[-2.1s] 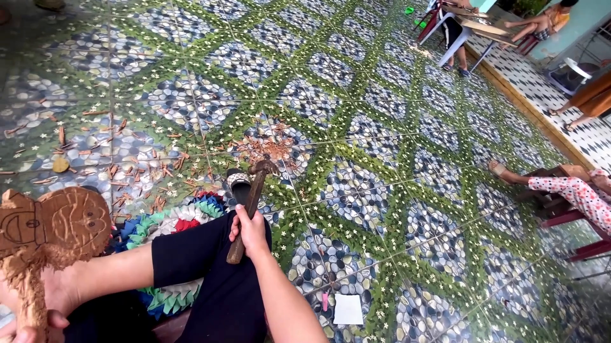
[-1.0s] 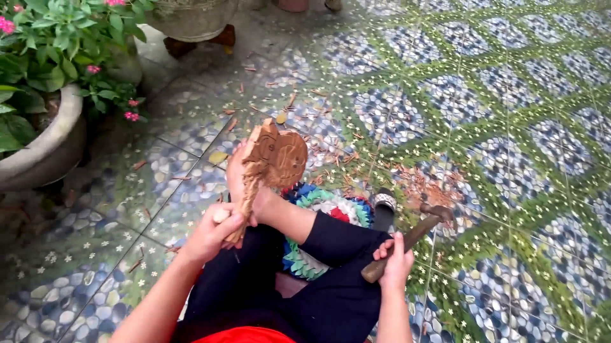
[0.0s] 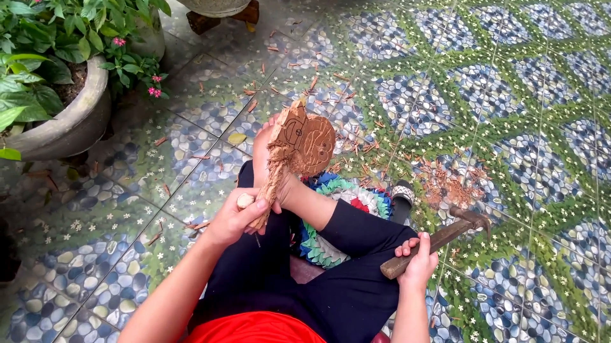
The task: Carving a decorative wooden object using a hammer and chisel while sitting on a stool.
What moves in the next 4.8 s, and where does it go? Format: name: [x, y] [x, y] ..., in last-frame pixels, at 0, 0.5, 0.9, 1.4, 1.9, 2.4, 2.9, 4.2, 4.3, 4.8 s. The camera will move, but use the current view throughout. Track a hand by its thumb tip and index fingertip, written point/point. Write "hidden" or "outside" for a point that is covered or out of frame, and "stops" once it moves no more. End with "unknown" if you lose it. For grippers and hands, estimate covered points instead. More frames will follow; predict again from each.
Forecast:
carved wooden figure with handle: [294, 151] [295, 157] [295, 151] [283, 160] [284, 161] [400, 117] [347, 162] [357, 161] [353, 166] [357, 169]
claw hammer: [437, 240] [433, 235] [425, 223] [420, 221] [417, 222] stops
wooden-handled chisel: [248, 206] [247, 212] [259, 209] [265, 197] [267, 199] [337, 198] [313, 201] [335, 172] [335, 173] [333, 177]
left hand: [268, 202]/[279, 211] [267, 206]/[280, 214] [268, 183]/[281, 192] [277, 175]/[285, 184] [282, 179]/[289, 186] [374, 204]/[380, 211] [340, 180]/[341, 191] [347, 181]/[333, 189] [348, 181]/[334, 190] [345, 185]/[334, 193]
right hand: [424, 234]/[419, 236] [419, 223]/[410, 230] [411, 215]/[402, 229] [409, 215]/[400, 228] [407, 214]/[399, 228] [403, 213]/[396, 224] [399, 216]/[395, 220] [406, 212]/[398, 225] stops

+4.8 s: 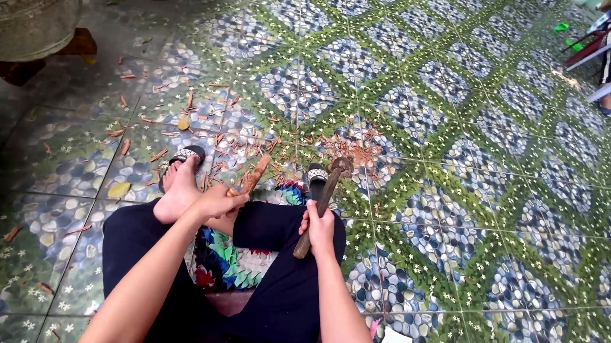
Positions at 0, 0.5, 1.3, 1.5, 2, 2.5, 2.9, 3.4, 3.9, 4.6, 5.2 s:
carved wooden figure with handle: [253, 176] [254, 169] [283, 159] [301, 160] [312, 156] [313, 163] [296, 163] [288, 172] [317, 176] stops
claw hammer: [322, 205] [322, 207] [320, 207] [318, 182] [330, 170] [344, 165] [321, 165] [308, 178] [336, 188] [337, 182] [333, 184]
wooden-handled chisel: [232, 194] [229, 192] [245, 206] [262, 206] [271, 184] [280, 178] [278, 181] [275, 184] [248, 175] [173, 206] hidden
left hand: [247, 197]/[240, 209] [247, 192]/[240, 207] [268, 205]/[257, 220] [282, 201]/[264, 211] [293, 191]/[273, 193] [292, 174]/[276, 186] [290, 182]/[278, 188] [284, 185]/[270, 188] [267, 167]/[251, 181] [239, 244]/[151, 186] unknown
right hand: [308, 200]/[306, 212] [309, 201]/[306, 212] [300, 208]/[306, 214] [289, 193]/[301, 192] [308, 180]/[312, 177] [319, 194]/[326, 188] [298, 196]/[309, 188] [290, 199]/[297, 194] [319, 191]/[324, 192] [323, 181]/[324, 181] [320, 184]/[320, 183]

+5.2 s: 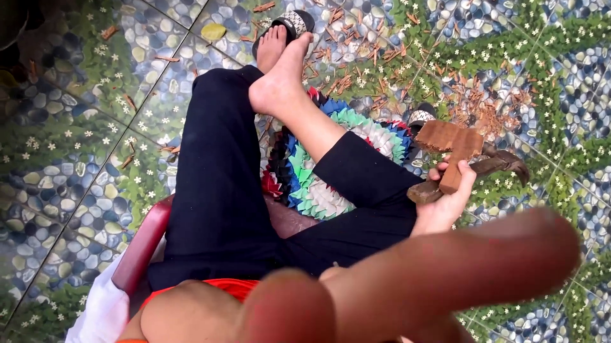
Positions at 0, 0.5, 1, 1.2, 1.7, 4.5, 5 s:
carved wooden figure with handle: [454, 146] [449, 150] [449, 143] [456, 145] [452, 147] [349, 122] [346, 126]
wooden-handled chisel: hidden hidden hidden [350, 240] [378, 89] hidden hidden
right hand: [458, 162]/[455, 159] [457, 166]/[454, 164] [449, 161]/[437, 157] [462, 162]/[461, 157] [461, 163]/[459, 158] unknown

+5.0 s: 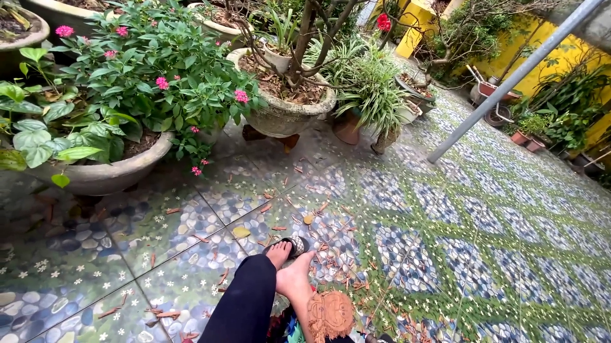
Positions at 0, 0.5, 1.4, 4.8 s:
carved wooden figure with handle: [329, 319] [328, 316] [340, 291] [327, 326]
wooden-handled chisel: hidden outside [314, 323] [356, 307]
left hand: [291, 247]/[294, 236] outside [332, 338]/[321, 331] [364, 315]/[356, 314]

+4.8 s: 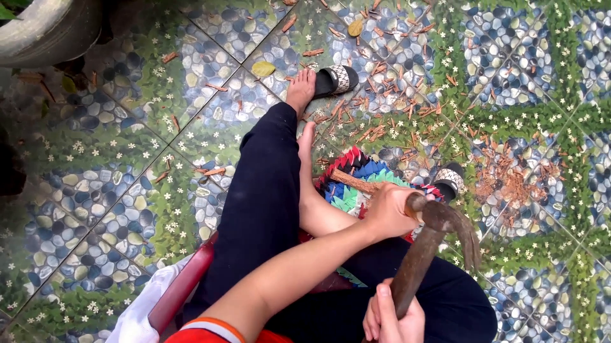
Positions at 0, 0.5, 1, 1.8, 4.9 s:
claw hammer: [418, 262] [451, 297] outside [424, 285] hidden
wooden-handled chisel: [411, 203] [425, 211] [413, 208] [408, 190] [411, 217]
left hand: [423, 212]/[409, 214] [431, 214]/[430, 211] [421, 214]/[423, 216] [428, 199]/[402, 199] [428, 217]/[418, 223]

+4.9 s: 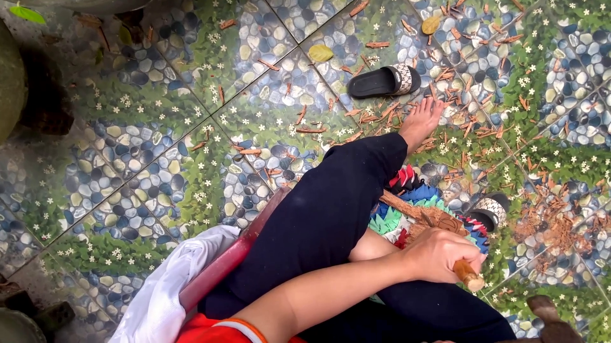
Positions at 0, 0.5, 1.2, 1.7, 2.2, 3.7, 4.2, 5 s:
claw hammer: hidden hidden outside outside [495, 325] outside [515, 334] [461, 240]
wooden-handled chisel: [458, 265] [449, 278] [482, 205] [498, 234] [496, 249] [486, 245] [483, 239] [449, 161]
left hand: [478, 270]/[465, 274] [462, 288]/[453, 285] [516, 215]/[475, 218] [524, 259]/[485, 243] [492, 264]/[479, 251] [477, 256]/[472, 244] [476, 257]/[468, 239] [471, 181]/[451, 173]

